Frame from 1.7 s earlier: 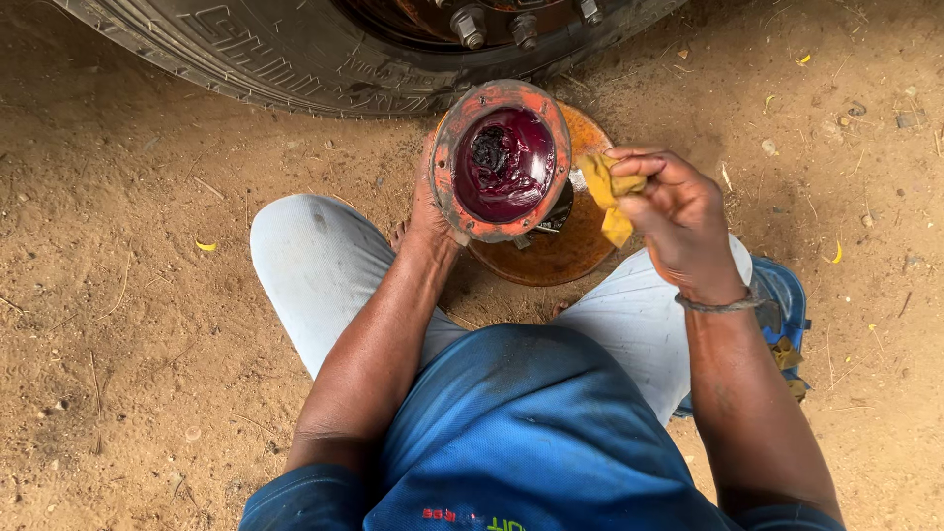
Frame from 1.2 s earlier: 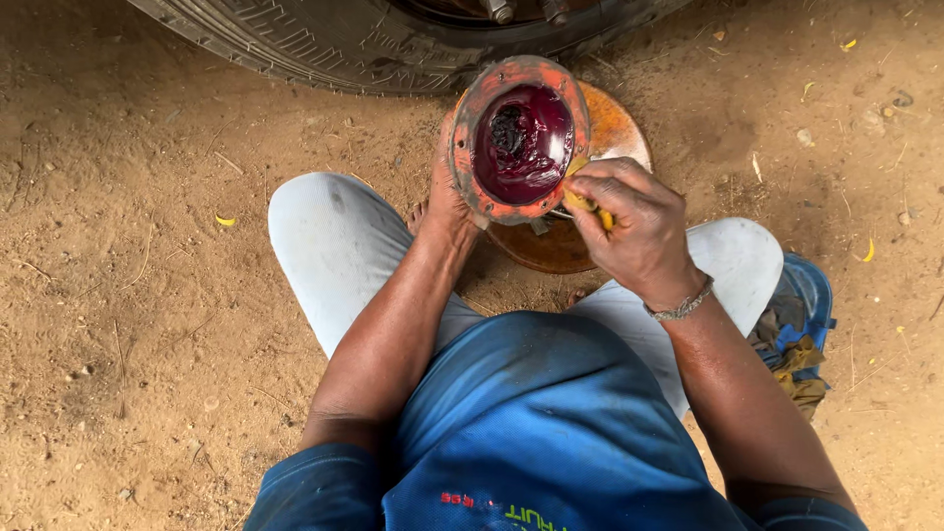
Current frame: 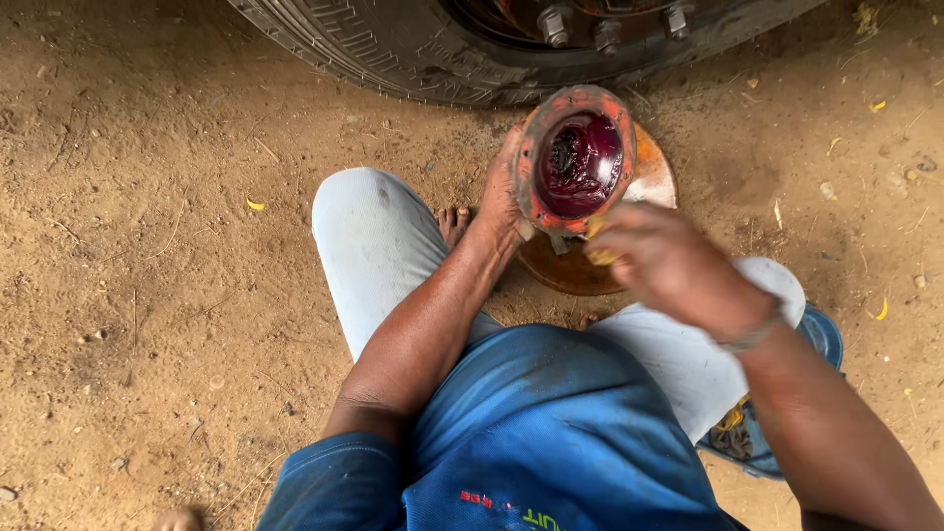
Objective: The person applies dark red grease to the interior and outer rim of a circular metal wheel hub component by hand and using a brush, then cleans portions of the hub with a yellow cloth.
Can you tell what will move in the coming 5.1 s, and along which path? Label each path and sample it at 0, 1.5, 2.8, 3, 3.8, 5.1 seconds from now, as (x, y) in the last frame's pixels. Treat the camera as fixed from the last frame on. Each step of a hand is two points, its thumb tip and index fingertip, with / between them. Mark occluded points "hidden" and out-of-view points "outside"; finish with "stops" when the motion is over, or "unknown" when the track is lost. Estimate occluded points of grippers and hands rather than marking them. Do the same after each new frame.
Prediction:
round metal hub cap filled with dark red grease: (575, 161) (569, 154) (579, 159) (576, 165) (572, 130) (573, 144)
yellow cloth: (599, 240) (590, 270) (744, 138) (693, 151) (600, 205) (751, 388)
left hand: (523, 125)/(551, 121) (509, 117)/(548, 108) (535, 115)/(587, 115) (547, 121)/(595, 117) (512, 123)/(548, 116) (558, 85)/(605, 84)
right hand: (614, 260)/(593, 240) (567, 275)/(559, 264) (697, 160)/(710, 134) (656, 164)/(662, 135) (544, 215)/(552, 181) (691, 380)/(695, 394)

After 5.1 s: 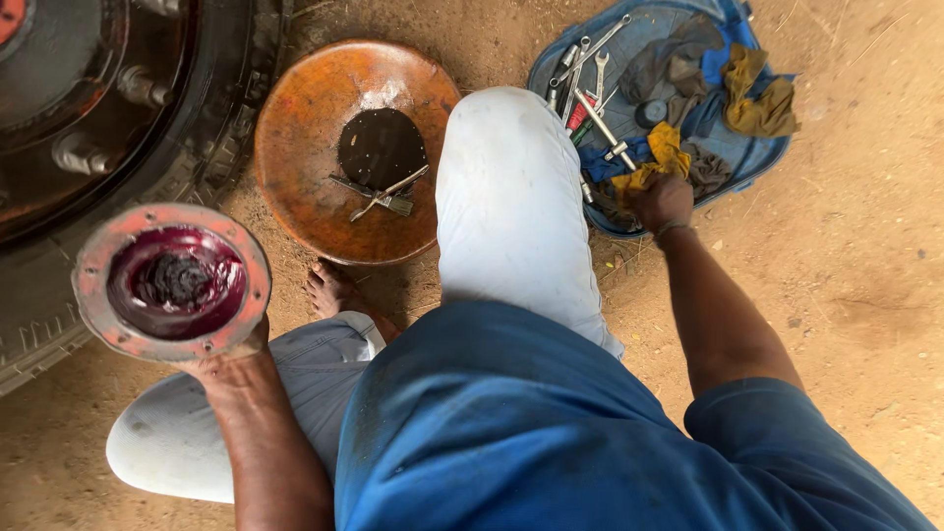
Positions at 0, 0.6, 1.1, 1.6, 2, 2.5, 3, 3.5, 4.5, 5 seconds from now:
round metal hub cap filled with dark red grease: (173, 282) (169, 269) (191, 242) (206, 252) (199, 260) (143, 293) hidden hidden hidden hidden
yellow cloth: (653, 161) (568, 220) stops
red and white sealant tube: (581, 112) (593, 105) (604, 89) (617, 68) (359, 116) (241, 209) (239, 197) (232, 209) (263, 199) (272, 194)
left hand: (77, 288)/(108, 232) (78, 271)/(115, 216) (99, 236)/(138, 186) (115, 243)/(154, 196) (115, 250)/(149, 207) (56, 284)/(108, 239) unknown
right hand: (620, 190)/(638, 194) (595, 117)/(590, 112) (581, 125)/(583, 117) (622, 42)/(618, 40) (373, 91)/(355, 68) (209, 188)/(212, 175) (202, 169)/(207, 171) (204, 183)/(204, 168) (235, 155)/(234, 171) (244, 158)/(243, 161)

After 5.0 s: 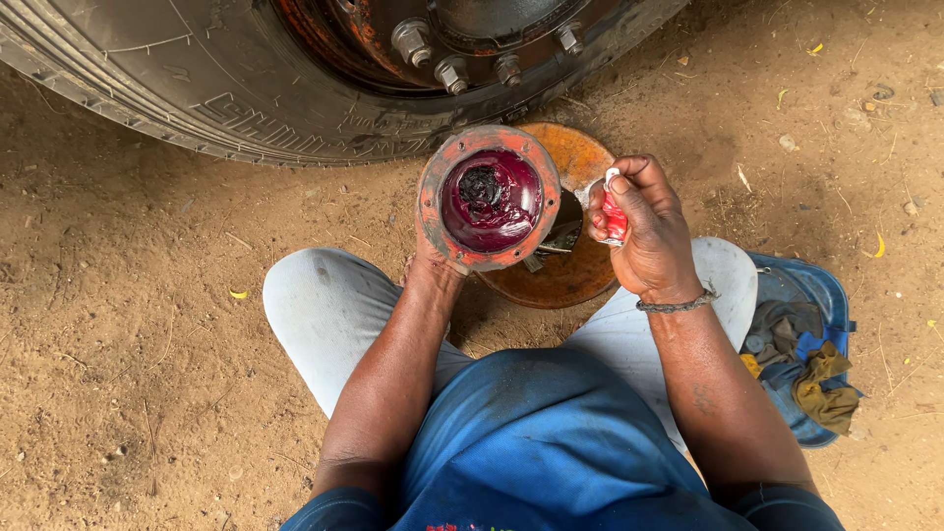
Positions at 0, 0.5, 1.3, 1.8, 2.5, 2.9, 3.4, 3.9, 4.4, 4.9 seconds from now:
round metal hub cap filled with dark red grease: hidden hidden (486, 201) (455, 193) (462, 204) (470, 202) (492, 203) (495, 192) stops
red and white sealant tube: (615, 208) (615, 206) (742, 206) (745, 261) (747, 311) (745, 213) (523, 167) (452, 168) (452, 154) (485, 136)
right hand: (625, 178)/(613, 177) (626, 174)/(603, 175) (761, 179)/(755, 177) (720, 331)/(719, 331) (748, 302)/(749, 296) (735, 221)/(737, 208) (505, 177)/(514, 172) (441, 172)/(435, 156) (441, 156)/(438, 146) (472, 141)/(472, 131)

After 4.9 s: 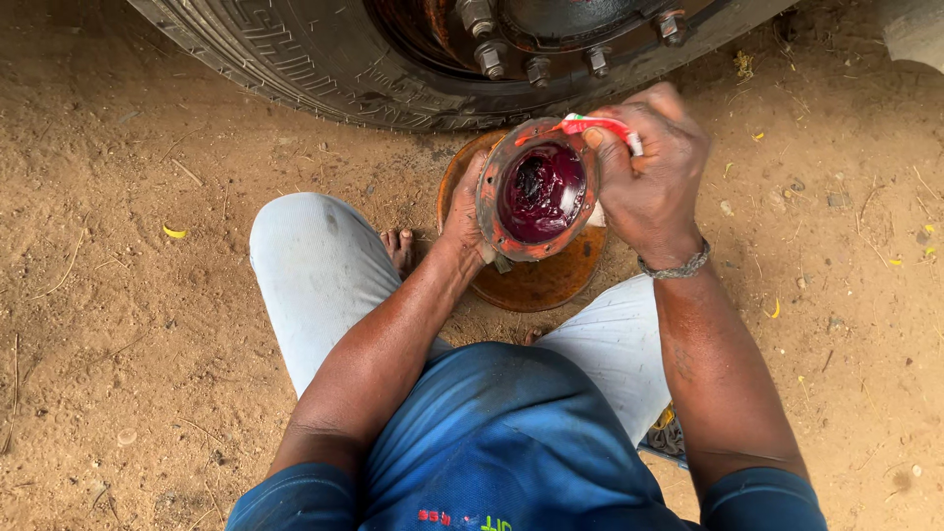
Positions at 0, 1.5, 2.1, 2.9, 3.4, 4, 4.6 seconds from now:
round metal hub cap filled with dark red grease: (538, 189) (514, 171) (509, 163) (511, 149) (522, 159) (522, 171) (526, 172)
red and white sealant tube: (602, 130) (617, 174) (591, 212) (551, 234) (508, 225) (501, 178) (512, 158)
left hand: (490, 144)/(543, 141) (466, 125)/(522, 118) (443, 137)/(485, 128) (449, 138)/(477, 120) (469, 134)/(492, 133) (469, 133)/(507, 127) (472, 136)/(512, 134)
right hand: (586, 130)/(590, 121) (603, 176)/(605, 172) (582, 211)/(577, 204) (544, 237)/(538, 230) (512, 219)/(500, 214) (498, 174)/(498, 172) (511, 151)/(513, 149)

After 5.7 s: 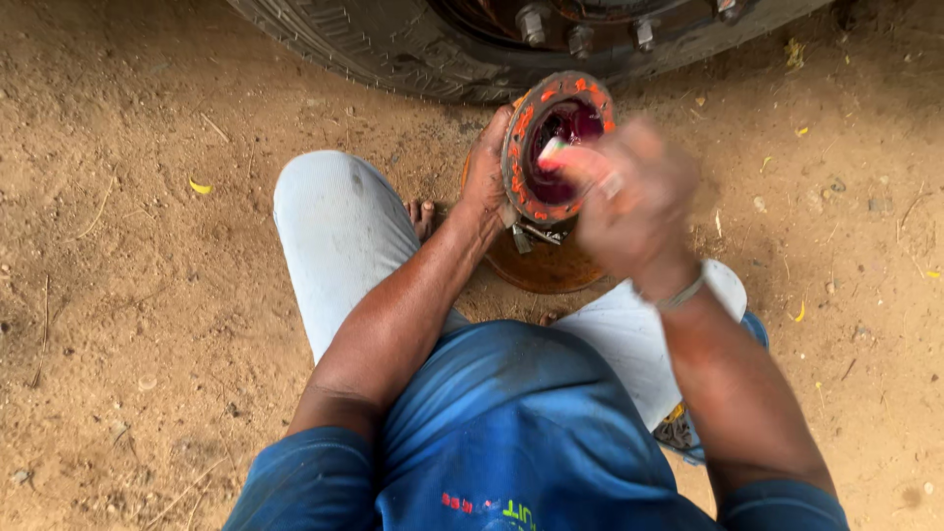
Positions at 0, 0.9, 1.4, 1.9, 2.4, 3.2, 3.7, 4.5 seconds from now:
round metal hub cap filled with dark red grease: (559, 148) (563, 156) (562, 149) (556, 144) (543, 143) (546, 121) (541, 135) (559, 141)
red and white sealant tube: (578, 162) (630, 81) (651, 88) (657, 133) (592, 213) (563, 207) (593, 211) (540, 179)
left hand: (511, 104)/(547, 106) (519, 107)/(565, 106) (507, 103)/(560, 102) (496, 103)/(555, 101) (489, 104)/(530, 102) (488, 107)/(518, 104) (486, 100)/(514, 98) (501, 110)/(545, 116)
right hand: (590, 162)/(563, 155) (620, 80)/(624, 84) (645, 90)/(649, 91) (657, 130)/(661, 134) (590, 206)/(596, 206) (573, 213)/(564, 203) (586, 208)/(587, 207) (543, 171)/(541, 169)

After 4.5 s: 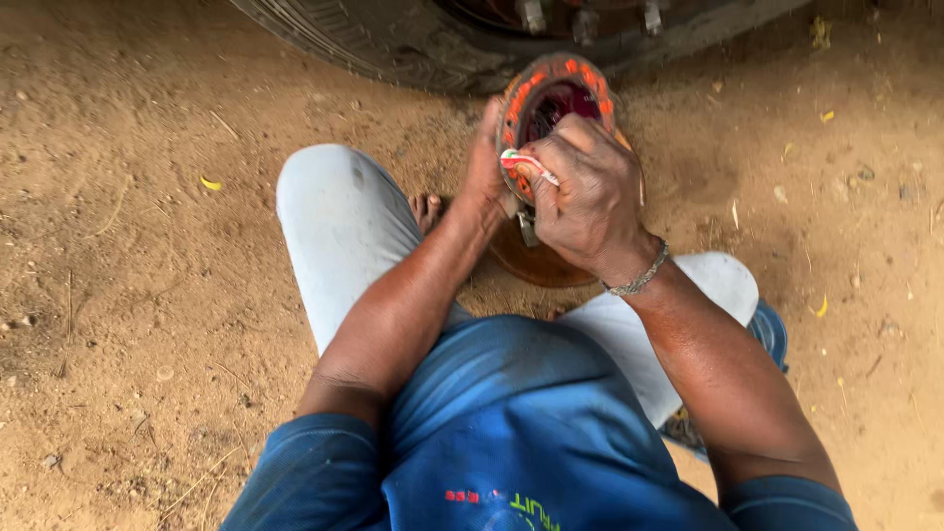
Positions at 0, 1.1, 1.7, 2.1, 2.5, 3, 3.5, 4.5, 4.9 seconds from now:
round metal hub cap filled with dark red grease: (556, 127) (563, 146) (564, 142) (551, 153) (576, 155) (593, 149) (563, 146) (556, 144) (551, 152)
red and white sealant tube: (528, 164) (668, 124) (737, 349) (652, 344) (665, 318) hidden hidden hidden hidden
left hand: (495, 97)/(541, 102) (507, 95)/(574, 99) (547, 84)/(583, 103) (550, 100)/(580, 117) (582, 97)/(612, 113) (586, 87)/(625, 106) (541, 86)/(581, 98) (534, 85)/(573, 92) (533, 88)/(573, 93)
right hand: (530, 156)/(528, 154) (680, 127)/(663, 125) (740, 350)/(732, 347) (647, 349)/(650, 348) (691, 350)/(682, 347) (758, 237)/(773, 198) (659, 196)/(628, 154) (658, 194)/(639, 150) (662, 149)/(637, 109)

